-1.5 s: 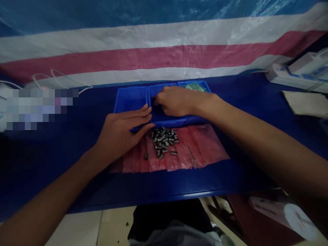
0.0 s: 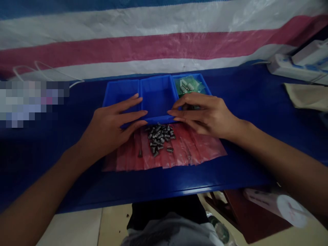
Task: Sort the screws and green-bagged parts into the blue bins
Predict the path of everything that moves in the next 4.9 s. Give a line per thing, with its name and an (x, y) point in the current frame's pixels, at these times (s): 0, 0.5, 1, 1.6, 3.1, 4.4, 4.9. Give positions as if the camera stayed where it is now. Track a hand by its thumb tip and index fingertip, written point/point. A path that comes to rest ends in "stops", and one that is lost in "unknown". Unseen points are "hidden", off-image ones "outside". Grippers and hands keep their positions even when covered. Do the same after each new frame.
green bag of parts: (189, 85) (189, 85) (189, 85) (189, 85) (183, 93) (117, 136) (126, 148)
green bag of parts: hidden hidden (193, 104) (193, 104) (184, 96) (145, 117) (134, 145)
left hand: (145, 120)/(148, 114) (144, 120)/(149, 114) (143, 120)/(150, 115) (145, 120)/(152, 114) (144, 122)/(148, 113) (116, 141)/(121, 132) (115, 166)/(109, 144)
right hand: (176, 118)/(168, 116) (173, 122)/(167, 114) (162, 156)/(158, 146) (162, 158)/(154, 142) (178, 109)/(173, 88) (132, 118)/(116, 122) (130, 140)/(109, 149)

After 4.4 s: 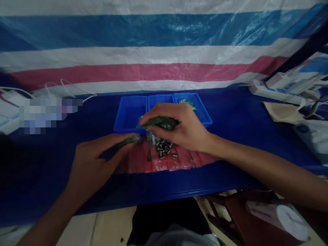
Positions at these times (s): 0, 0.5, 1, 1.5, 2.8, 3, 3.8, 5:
green bag of parts: (132, 140) (139, 151) (149, 147) stops
green bag of parts: (161, 124) (151, 145) (160, 132) (173, 154) (186, 150) stops
green bag of parts: (188, 105) (188, 105) (188, 105) (188, 105) (188, 105) (189, 109) (181, 112) (191, 134)
left hand: (135, 143)/(138, 136) (130, 166)/(128, 146) (135, 164)/(143, 153) (141, 162)/(146, 146) (148, 135)/(155, 128) (154, 101)/(155, 103) (142, 114)/(149, 112) (160, 134)/(170, 125)
right hand: (150, 125)/(140, 127) (148, 142)/(131, 148) (163, 140)/(151, 138) (169, 162)/(161, 160) (193, 123)/(184, 112) (186, 114)/(180, 109) (197, 132)/(181, 125) (204, 147)/(181, 152)

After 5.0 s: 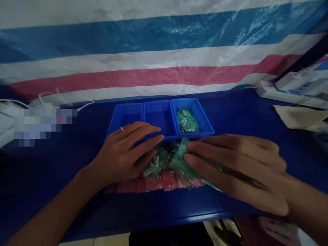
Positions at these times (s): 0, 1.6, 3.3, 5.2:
green bag of parts: (184, 159) (177, 161) hidden hidden
green bag of parts: (187, 121) (198, 99) (167, 167) (175, 160)
left hand: (154, 149)/(165, 139) (145, 142)/(147, 116) (196, 228)/(196, 215) (128, 228)/(139, 225)
right hand: (203, 169)/(176, 175) (173, 113)/(173, 110) (162, 163)/(148, 153) (177, 148)/(166, 143)

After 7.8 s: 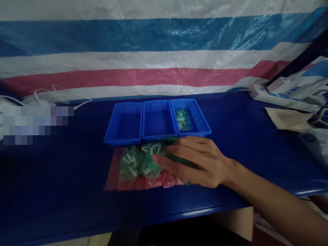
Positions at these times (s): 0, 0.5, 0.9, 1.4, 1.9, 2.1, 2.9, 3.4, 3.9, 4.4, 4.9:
green bag of parts: (156, 161) (152, 158) (154, 167) (169, 146) (179, 147) (180, 151) (180, 156) stops
green bag of parts: (183, 120) (183, 120) (183, 120) (183, 120) (183, 120) (183, 120) (183, 120) (181, 119) (192, 102) (172, 130) (200, 158)
green bag of parts: hidden hidden hidden hidden hidden hidden hidden hidden (184, 106) (153, 136) (155, 152)
right hand: (165, 161)/(158, 161) (157, 176)/(147, 169) (159, 184)/(147, 169) (182, 142)/(174, 144) (184, 137)/(180, 144) (186, 144)/(188, 142) (191, 117)/(183, 111) (184, 122)/(180, 120) (192, 109)/(181, 104) (168, 131)/(151, 127) (193, 154)/(186, 160)

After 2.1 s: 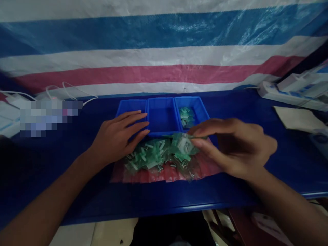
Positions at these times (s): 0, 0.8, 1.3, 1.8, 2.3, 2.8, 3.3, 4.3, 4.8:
green bag of parts: (187, 117) (187, 117) (185, 115) (197, 97) (178, 122) (203, 153) (217, 145) (197, 146) (204, 147)
green bag of parts: hidden hidden hidden (189, 102) (157, 131) (158, 147) (156, 148) stops
left hand: (147, 132)/(148, 125) (150, 135)/(152, 128) (151, 135)/(154, 131) (151, 129)/(157, 121) (145, 124)/(146, 126) (155, 134)/(160, 137) (156, 133)/(161, 138) (144, 125)/(149, 122) (152, 134)/(154, 129)
right hand: (189, 140)/(191, 137) (195, 114)/(187, 108) (188, 119)/(184, 117) (196, 105)/(185, 101) (172, 126)/(155, 122) (196, 150)/(189, 155) (203, 139)/(192, 139) (179, 179)/(174, 179) (197, 148)/(191, 157)

